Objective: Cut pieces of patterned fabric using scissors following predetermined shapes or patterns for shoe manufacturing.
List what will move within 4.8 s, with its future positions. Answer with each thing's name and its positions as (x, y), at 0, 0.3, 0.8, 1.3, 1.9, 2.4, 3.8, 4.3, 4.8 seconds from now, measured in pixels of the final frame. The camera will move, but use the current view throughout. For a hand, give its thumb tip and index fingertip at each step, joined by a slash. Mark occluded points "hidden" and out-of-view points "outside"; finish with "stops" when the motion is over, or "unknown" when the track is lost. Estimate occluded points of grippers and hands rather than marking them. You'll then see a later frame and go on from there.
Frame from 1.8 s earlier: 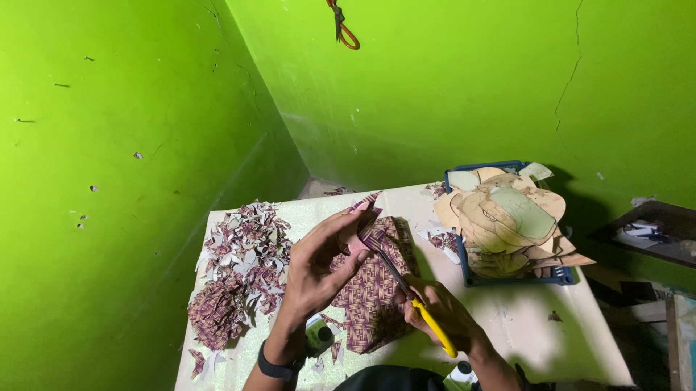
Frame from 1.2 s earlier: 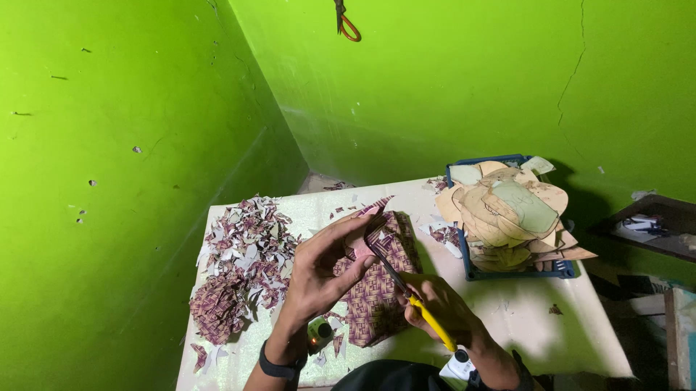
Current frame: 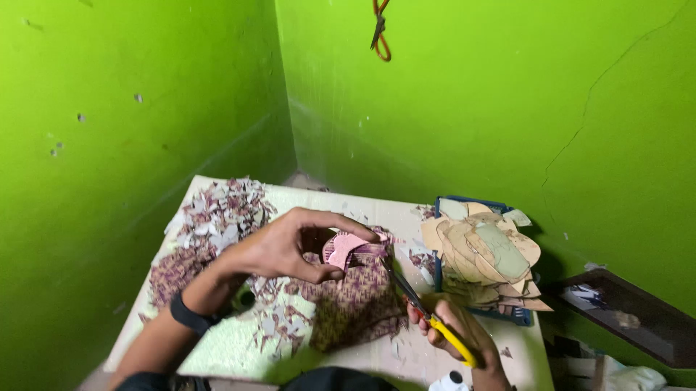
scissors with yellow and red handles: (420, 308) (424, 311) (419, 306) (414, 305) (414, 309) (414, 309) (400, 293) (383, 289) (373, 298)
pink scalloped pattern template: (344, 247) (342, 258) (343, 269) (343, 274) (347, 280) (353, 282) (344, 253) (321, 236) (321, 241)
small purple patterned fabric piece: (362, 252) (361, 269) (359, 281) (355, 289) (352, 297) (358, 299) (341, 260) (330, 235) (328, 237)
left hand: (327, 271)/(365, 231) (314, 286)/(370, 255) (315, 295)/(370, 268) (314, 303)/(369, 276) (317, 305)/(373, 283) (321, 308)/(380, 286) (338, 285)/(373, 245) (324, 251)/(329, 206) (321, 251)/(333, 211)
right hand: (428, 337)/(415, 320) (421, 330)/(423, 316) (426, 332)/(421, 314) (425, 333)/(426, 318) (434, 335)/(434, 321) (439, 331)/(427, 321) (406, 320)/(408, 312) (387, 317)/(386, 315) (385, 310)/(382, 330)

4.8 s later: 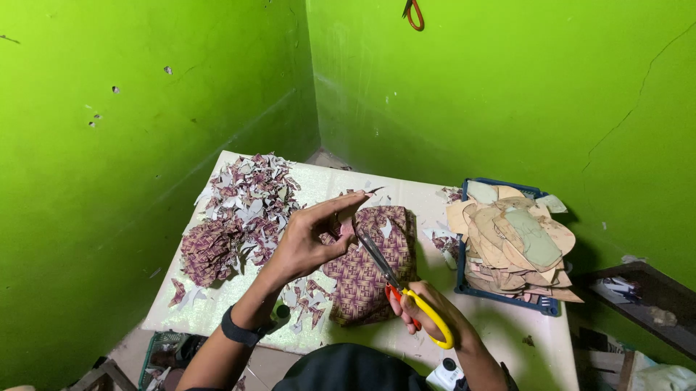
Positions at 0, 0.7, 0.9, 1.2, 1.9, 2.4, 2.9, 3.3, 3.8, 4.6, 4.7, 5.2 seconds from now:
scissors with yellow and red handles: (396, 285) (384, 277) (383, 273) (387, 278) (394, 271) (397, 277) (396, 275) (391, 277) (393, 275) (388, 279) (374, 277) (375, 242)
pink scalloped pattern template: (347, 226) (352, 224) (352, 223) (350, 224) (354, 231) (345, 229) (337, 226) (329, 222) (344, 228) (350, 271) (350, 275) (321, 243)
small purple patterned fabric piece: (355, 223) (363, 218) (364, 218) (366, 217) (370, 229) (362, 227) (354, 230) (346, 224) (358, 232) (344, 275) (343, 277) (296, 259)
left hand: (347, 236)/(361, 196) (361, 246)/(361, 197) (364, 248)/(359, 197) (364, 245)/(355, 196) (358, 255)/(368, 212) (351, 251)/(361, 210) (352, 234)/(349, 216) (350, 230)/(340, 209) (359, 236)/(349, 212) (347, 277)/(346, 247) (344, 278)/(344, 242) (293, 260)/(286, 221)
right hand: (408, 298)/(403, 316) (386, 295)/(380, 298) (385, 296)/(377, 293) (381, 299)/(385, 291) (377, 287)/(403, 276) (389, 295)/(396, 295) (393, 289)/(394, 288) (379, 297)/(389, 286) (385, 291)/(391, 291) (362, 282)/(376, 279) (353, 284)/(360, 275) (343, 253)/(352, 246)

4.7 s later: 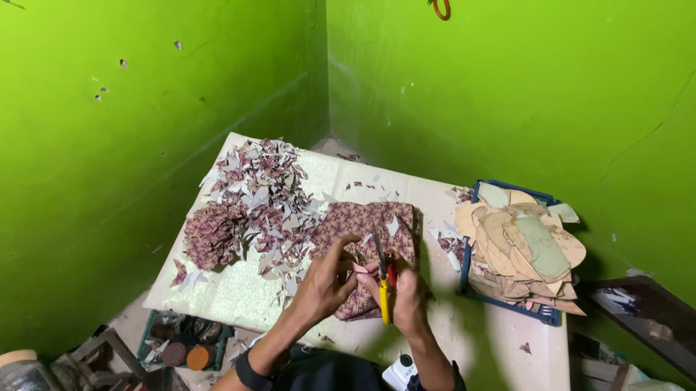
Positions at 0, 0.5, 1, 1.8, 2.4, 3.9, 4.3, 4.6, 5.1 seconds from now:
scissors with yellow and red handles: (384, 272) (390, 238) (316, 230) (278, 225) (267, 232) (291, 236) (294, 230) (287, 225) (283, 239)
pink scalloped pattern template: (360, 268) (334, 234) (276, 249) (237, 243) (223, 221) (238, 232) (239, 231) (235, 233) (244, 233)
small purple patterned fabric piece: (353, 270) (307, 248) hidden hidden hidden hidden hidden hidden hidden
small purple patterned fabric piece: hidden hidden (248, 214) (232, 232) (233, 221) (248, 225) (247, 221) (241, 221) (235, 236)
left hand: (355, 271)/(357, 235) (303, 249)/(299, 207) (242, 228)/(244, 200) (219, 231)/(235, 193) (215, 214)/(212, 180) (221, 220)/(231, 203) (224, 227)/(233, 220) (223, 228)/(230, 221) (231, 235)/(234, 232)
right hand: (361, 277)/(370, 269) (355, 246)/(366, 240) (295, 245)/(299, 238) (252, 240)/(262, 236) (229, 248)/(248, 239) (260, 239)/(272, 239) (257, 238)/(272, 235) (246, 242)/(262, 234) (252, 236)/(265, 237)

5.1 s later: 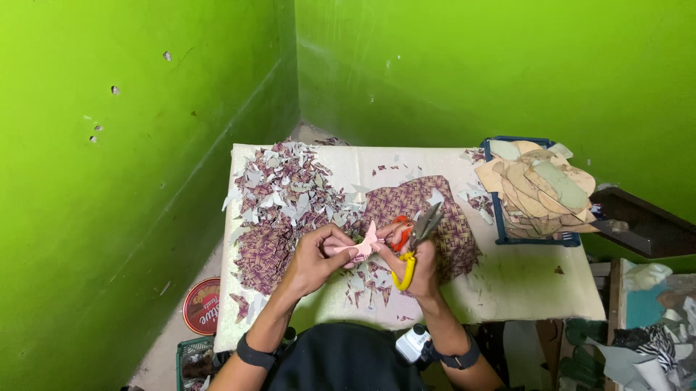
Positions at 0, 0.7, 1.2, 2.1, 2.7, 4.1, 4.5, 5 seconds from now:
scissors with yellow and red handles: (413, 241) (410, 235) (404, 234) (398, 237) (401, 236) (401, 241) (418, 241) (443, 240)
pink scalloped pattern template: (365, 245) (364, 257) (367, 259) (366, 247) (367, 243) (373, 192) (381, 208) (396, 244)
small purple patterned fabric piece: (358, 251) (366, 244) (364, 253) (366, 235) (365, 231) (368, 186) (375, 197) (395, 231)
left hand: (352, 251)/(350, 247) (359, 253)/(361, 247) (366, 264)/(365, 250) (364, 257)/(363, 246) (370, 257)/(368, 242) (381, 201)/(373, 187) (385, 219)/(382, 200) (398, 258)/(395, 251)
right hand: (375, 247)/(395, 244) (375, 251)/(391, 244) (375, 249)/(387, 245) (373, 247)/(387, 245) (375, 246)/(391, 246) (400, 260)/(397, 265) (408, 253)/(404, 261) (409, 247)/(424, 246)

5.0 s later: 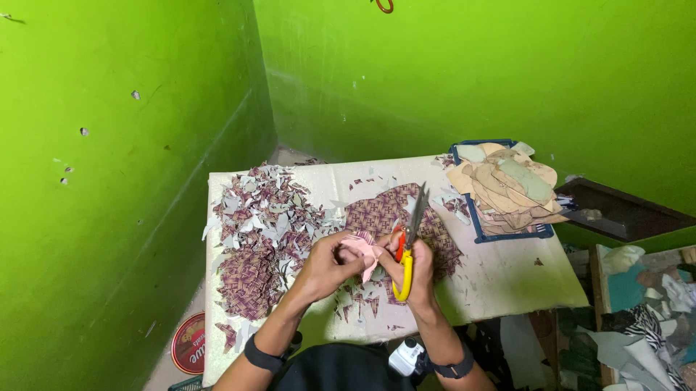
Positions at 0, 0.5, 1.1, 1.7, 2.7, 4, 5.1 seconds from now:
scissors with yellow and red handles: (409, 241) (396, 249) (374, 267) (374, 265) (429, 253) (462, 260) (478, 261)
pink scalloped pattern template: (364, 251) (351, 238) (342, 240) (343, 240) (394, 270) (489, 232) (470, 252)
small purple patterned fabric piece: (362, 238) (355, 225) (346, 230) (347, 228) (402, 257) (489, 221) (458, 244)
left hand: (367, 264)/(364, 257) (350, 237)/(348, 233) (341, 241)/(332, 234) (343, 241)/(332, 234) (397, 270)/(394, 264) (487, 226)/(480, 225) (461, 246)/(456, 244)
right hand: (378, 252)/(392, 249) (381, 255)/(384, 261) (367, 282)/(368, 287) (367, 280)/(372, 289) (406, 266)/(420, 259) (484, 266)/(483, 271) (489, 276)/(480, 274)

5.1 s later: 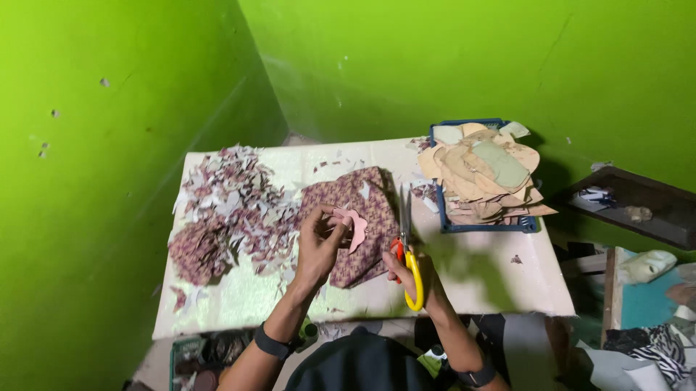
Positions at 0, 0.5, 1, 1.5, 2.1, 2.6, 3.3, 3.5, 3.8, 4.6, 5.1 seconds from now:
scissors with yellow and red handles: (406, 243) (387, 268) (385, 261) (380, 256) (380, 256) (380, 256) (380, 256) (380, 256) (380, 256) (374, 253) (390, 260)
pink scalloped pattern template: (357, 227) (273, 327) (241, 358) (238, 292) hidden hidden (217, 236) (233, 241) (277, 269) (326, 266) (315, 240)
small purple patterned fabric piece: (345, 218) (300, 246) (262, 269) (229, 289) (193, 242) (168, 211) hidden hidden hidden hidden hidden
left hand: (346, 220)/(343, 218) (268, 325)/(267, 314) (232, 348)/(230, 345) (221, 284)/(220, 284) (194, 239)/(189, 234) (145, 213)/(140, 207) (192, 232)/(196, 226) (218, 243)/(224, 234) (263, 268)/(267, 265) (310, 262)/(311, 261) (300, 238)/(301, 237)
right hand: (387, 255)/(389, 254) (388, 288)/(393, 272) (356, 271)/(361, 265) (241, 279)/(237, 274) (209, 240)/(211, 242) (186, 215)/(192, 220) (232, 233)/(228, 232) (231, 238)/(228, 237) (279, 259)/(280, 257) (385, 267)/(389, 255) (382, 268)/(391, 262)

